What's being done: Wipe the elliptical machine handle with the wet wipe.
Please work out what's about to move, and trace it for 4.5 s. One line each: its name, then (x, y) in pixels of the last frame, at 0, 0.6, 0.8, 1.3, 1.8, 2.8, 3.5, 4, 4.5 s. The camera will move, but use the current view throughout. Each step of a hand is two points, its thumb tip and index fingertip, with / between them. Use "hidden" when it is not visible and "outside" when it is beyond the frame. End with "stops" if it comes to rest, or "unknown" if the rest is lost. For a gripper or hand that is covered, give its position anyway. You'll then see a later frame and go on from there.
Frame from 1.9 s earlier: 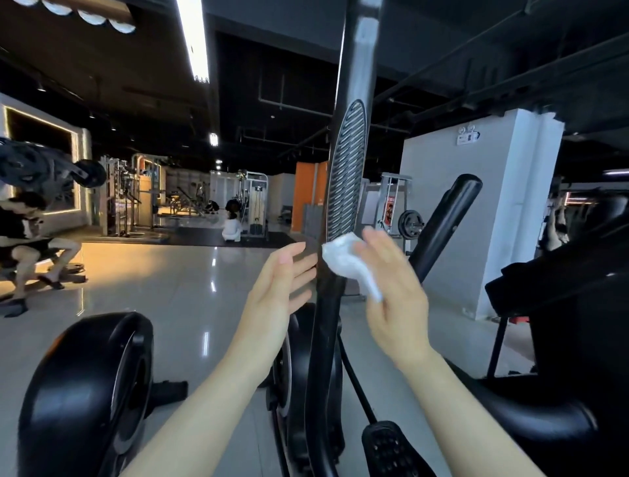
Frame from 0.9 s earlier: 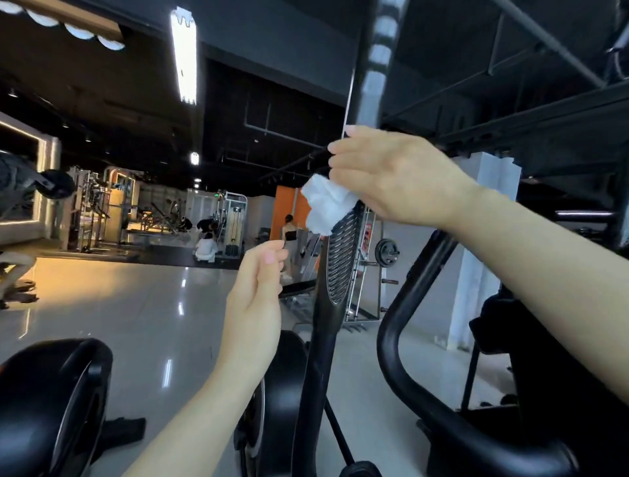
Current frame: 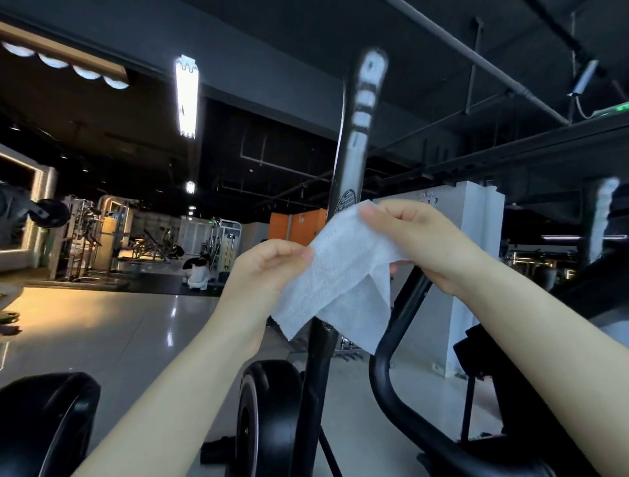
white wet wipe: (341, 276) (341, 297) (345, 273) (332, 284) (323, 297) (326, 212) (352, 93) (375, 28) (356, 135)
left hand: (313, 251)/(317, 259) (339, 288)/(318, 285) (321, 251)/(317, 259) (320, 258)/(307, 245) (315, 266)/(308, 244) (229, 236)/(278, 245) (293, 187)/(316, 188) (314, 171)/(307, 160) (291, 178)/(298, 165)
right hand: (356, 207)/(367, 240) (356, 257)/(346, 268) (380, 250)/(360, 244) (368, 252)/(344, 256) (358, 269)/(345, 275) (339, 232)/(329, 243) (372, 81)/(359, 98) (388, 39)/(360, 38) (368, 165)/(349, 117)

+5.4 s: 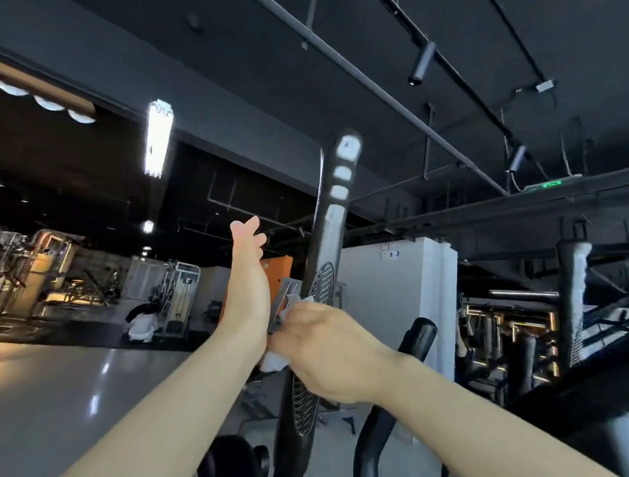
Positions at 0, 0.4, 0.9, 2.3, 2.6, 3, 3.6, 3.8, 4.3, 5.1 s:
white wet wipe: (278, 349) (366, 107) (342, 232) outside outside outside outside outside outside outside
left hand: (237, 220)/(257, 207) (300, 233)/(309, 228) (271, 246)/(296, 237) outside outside outside outside outside outside outside
right hand: (296, 348)/(284, 362) (375, 118)/(362, 95) (353, 261)/(337, 225) outside outside outside outside outside outside outside

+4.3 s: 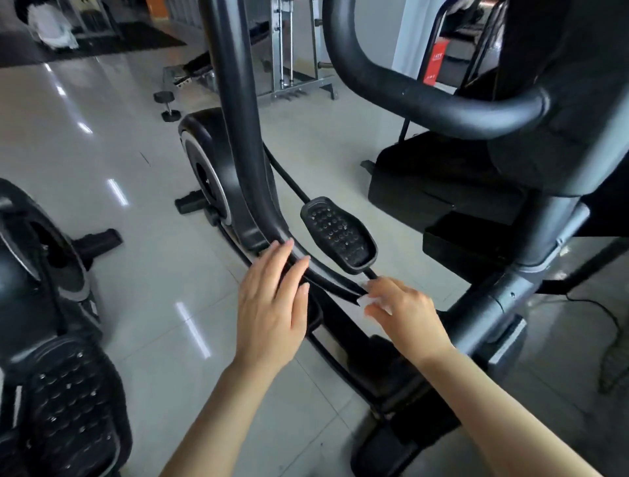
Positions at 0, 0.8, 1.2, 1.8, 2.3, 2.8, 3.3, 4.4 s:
white wet wipe: (370, 301) (454, 316) (418, 322) (424, 311) (416, 341) (353, 291) (259, 196) (271, 292)
left hand: (304, 280)/(304, 257) (314, 283)/(306, 250) (323, 286)/(305, 251) (334, 297)/(313, 259) (351, 330)/(342, 291) (283, 318)/(278, 302) (197, 204)/(209, 196) (281, 247)/(287, 239)
right hand: (372, 312)/(369, 297) (438, 298)/(455, 306) (423, 310)/(426, 314) (441, 332)/(441, 338) (428, 336)/(417, 352) (377, 313)/(365, 288) (253, 190)/(277, 161) (272, 292)/(261, 284)

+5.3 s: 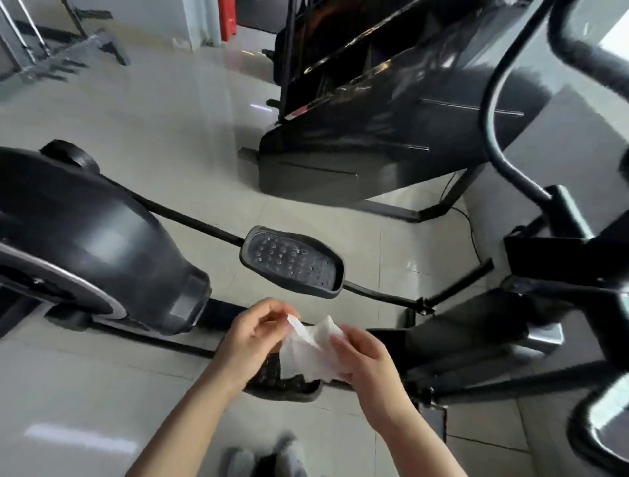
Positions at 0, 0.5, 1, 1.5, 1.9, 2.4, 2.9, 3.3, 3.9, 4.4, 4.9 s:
white wet wipe: (313, 351) (381, 275) hidden hidden hidden hidden hidden hidden hidden hidden hidden
left hand: (294, 322)/(302, 321) (381, 263)/(366, 247) outside unknown
right hand: (326, 335)/(316, 336) (408, 262)/(385, 272) unknown

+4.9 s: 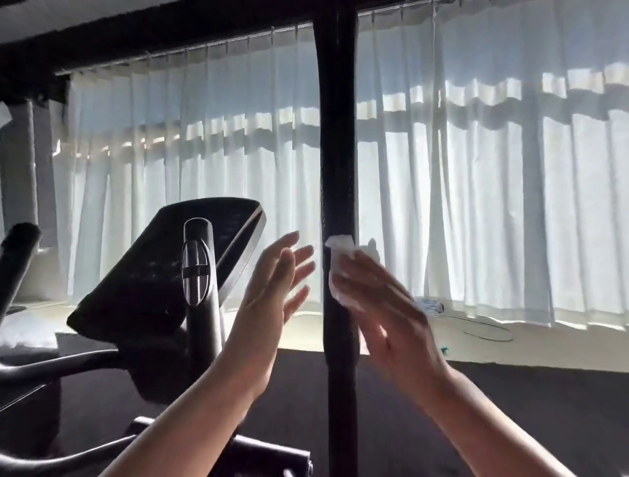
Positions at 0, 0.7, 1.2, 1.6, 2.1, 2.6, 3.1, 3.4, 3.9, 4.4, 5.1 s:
white wet wipe: (340, 262) (339, 363) outside (335, 428) (341, 469) outside outside outside outside outside outside
left hand: (298, 243)/(308, 234) (280, 393)/(306, 372) outside outside outside outside outside outside outside outside outside
right hand: (344, 292)/(335, 270) (331, 417)/(320, 398) outside (350, 451)/(327, 437) outside/(338, 471) outside outside outside outside (343, 467)/(336, 465) outside/(337, 471)

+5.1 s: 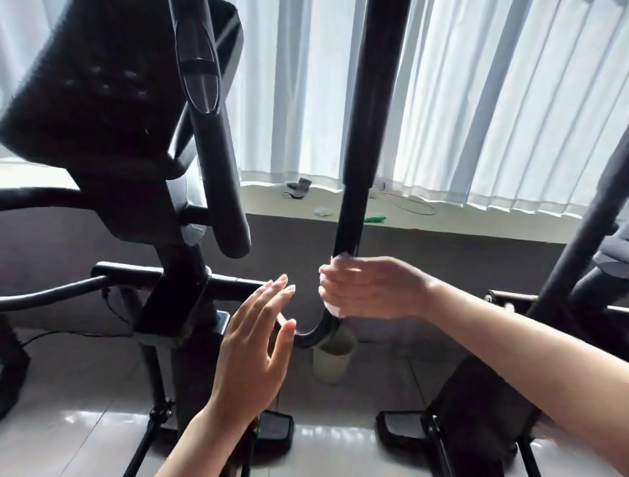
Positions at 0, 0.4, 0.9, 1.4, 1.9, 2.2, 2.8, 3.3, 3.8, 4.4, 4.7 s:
white wet wipe: (336, 283) (328, 287) (279, 230) (198, 134) (222, 257) (284, 235) (236, 260) (232, 214) (265, 175) (241, 269) (250, 227)
left hand: (291, 319)/(293, 287) (282, 295)/(281, 262) (138, 174)/(142, 143) (152, 222)/(163, 191) (164, 242)/(178, 207) (214, 242)/(224, 217) (197, 237)/(218, 228) (219, 252)/(229, 228) (188, 224)/(221, 225) (166, 251)/(192, 235) (158, 267)/(185, 245)
right hand: (339, 291)/(329, 277) (330, 313)/(327, 302) outside (192, 166)/(190, 179) (233, 269)/(219, 274) (307, 227)/(288, 223) (259, 280)/(248, 258) (247, 216)/(234, 209) (273, 209)/(267, 182) (260, 287)/(253, 266) (251, 227)/(234, 221)

